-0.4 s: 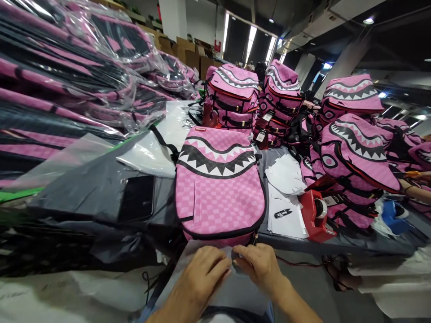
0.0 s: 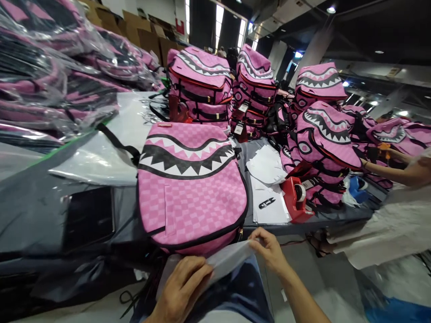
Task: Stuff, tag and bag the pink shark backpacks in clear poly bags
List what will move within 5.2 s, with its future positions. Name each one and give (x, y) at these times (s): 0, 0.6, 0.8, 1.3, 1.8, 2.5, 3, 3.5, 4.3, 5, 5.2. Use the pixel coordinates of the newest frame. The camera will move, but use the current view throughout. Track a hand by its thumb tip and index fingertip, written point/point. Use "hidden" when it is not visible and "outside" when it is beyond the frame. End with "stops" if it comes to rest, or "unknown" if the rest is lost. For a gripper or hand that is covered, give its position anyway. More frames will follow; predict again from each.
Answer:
pink shark backpack: (192, 187) (192, 187) (192, 187) (192, 187) (193, 177) (196, 172) (198, 181) (200, 194) stops
white tissue paper sheet: (219, 265) (223, 257) (218, 261) (214, 265) (216, 241) (210, 231) (218, 249) (213, 264) (220, 266) (215, 274) (211, 282)
left hand: (204, 272)/(211, 268) (204, 274)/(212, 265) (198, 277)/(208, 266) (201, 274)/(202, 274) (190, 245)/(184, 244) (156, 226)/(181, 235) (176, 260)/(198, 259) (189, 276)/(195, 267) (196, 274)/(196, 285) (192, 290)/(198, 289) (184, 314)/(193, 309)
right hand: (247, 242)/(250, 246) (234, 258)/(233, 242) (234, 253)/(228, 249) (232, 252)/(237, 253) (238, 241)/(232, 219) (234, 231)/(239, 216) (243, 230)/(236, 235) (235, 248)/(227, 250) (231, 252)/(230, 253) (234, 257)/(233, 257) (237, 269)/(232, 267)

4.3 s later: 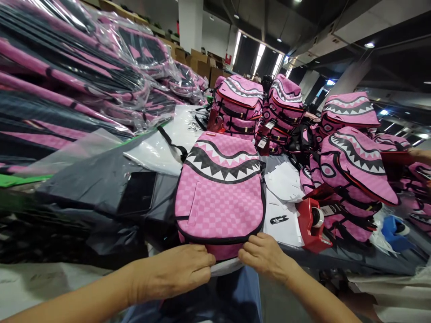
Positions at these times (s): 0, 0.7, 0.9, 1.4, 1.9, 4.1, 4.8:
white tissue paper sheet: (226, 266) (218, 274) (212, 282) (227, 274) (233, 260) (238, 255) (235, 260)
left hand: (203, 266)/(202, 277) (198, 280)/(202, 281) (189, 299)/(194, 299) (224, 282)/(227, 276) (228, 271)/(220, 281) (234, 273)/(233, 273) (243, 276)/(237, 283)
right hand: (238, 255)/(237, 257) (239, 262)/(238, 263) (240, 276)/(235, 272) (240, 268)/(245, 262) (257, 238)/(251, 249) (313, 246)/(309, 264) (241, 281)/(232, 279)

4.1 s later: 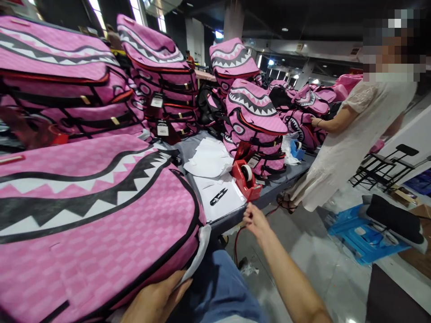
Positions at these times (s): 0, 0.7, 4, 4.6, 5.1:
pink shark backpack: (91, 229) (91, 229) hidden (93, 217) (93, 217)
white tissue paper sheet: (197, 253) (194, 261) outside stops
white tissue paper sheet: hidden hidden (218, 198) (219, 243) (207, 272)
right hand: (247, 198)/(252, 210) (190, 285)/(188, 287) (222, 197)/(224, 199) (201, 233)/(211, 228) (199, 250)/(189, 255)

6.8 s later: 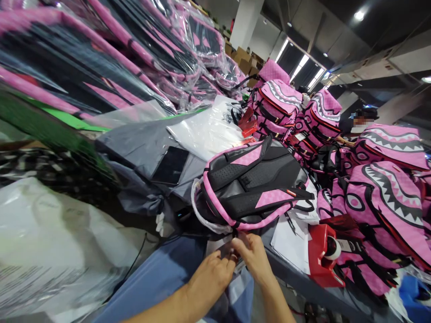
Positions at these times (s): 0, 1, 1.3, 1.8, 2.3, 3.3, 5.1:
white tissue paper sheet: (232, 274) (240, 274) (239, 275) (221, 244) (226, 255) (221, 253) (225, 241)
left hand: (224, 267)/(235, 269) (232, 234)/(228, 232) (232, 233)/(230, 228) (223, 233)/(220, 230) (230, 232)/(226, 226) (227, 242)/(223, 238) (235, 244)/(228, 242)
right hand: (232, 237)/(242, 250) (243, 235)/(240, 240) (243, 228)/(246, 237) (220, 240)/(221, 236) (230, 243)/(229, 239) (233, 236)/(229, 245) (280, 256)/(274, 265)

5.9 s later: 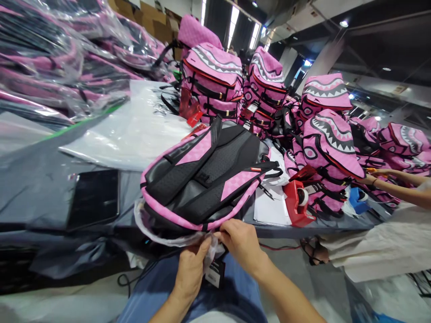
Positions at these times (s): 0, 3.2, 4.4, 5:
pink shark backpack: (204, 179) (223, 157) (227, 159) (234, 155)
left hand: (212, 237)/(210, 234) (202, 75)/(195, 88) (256, 158)/(260, 160) (271, 145)/(273, 145)
right hand: (217, 231)/(219, 235) (187, 100)/(185, 98) (262, 143)/(262, 143) (283, 127)/(284, 137)

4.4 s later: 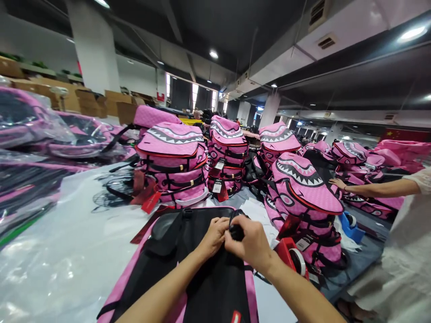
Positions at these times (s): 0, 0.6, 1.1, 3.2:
pink shark backpack: (189, 269) (187, 288) (185, 285) (184, 289)
left hand: (231, 231)/(237, 231) (239, 234)/(242, 227) (180, 291)/(177, 315) (204, 253)/(205, 235)
right hand: (228, 232)/(229, 229) (242, 223)/(249, 223) (205, 225)/(211, 212) (222, 230)/(219, 220)

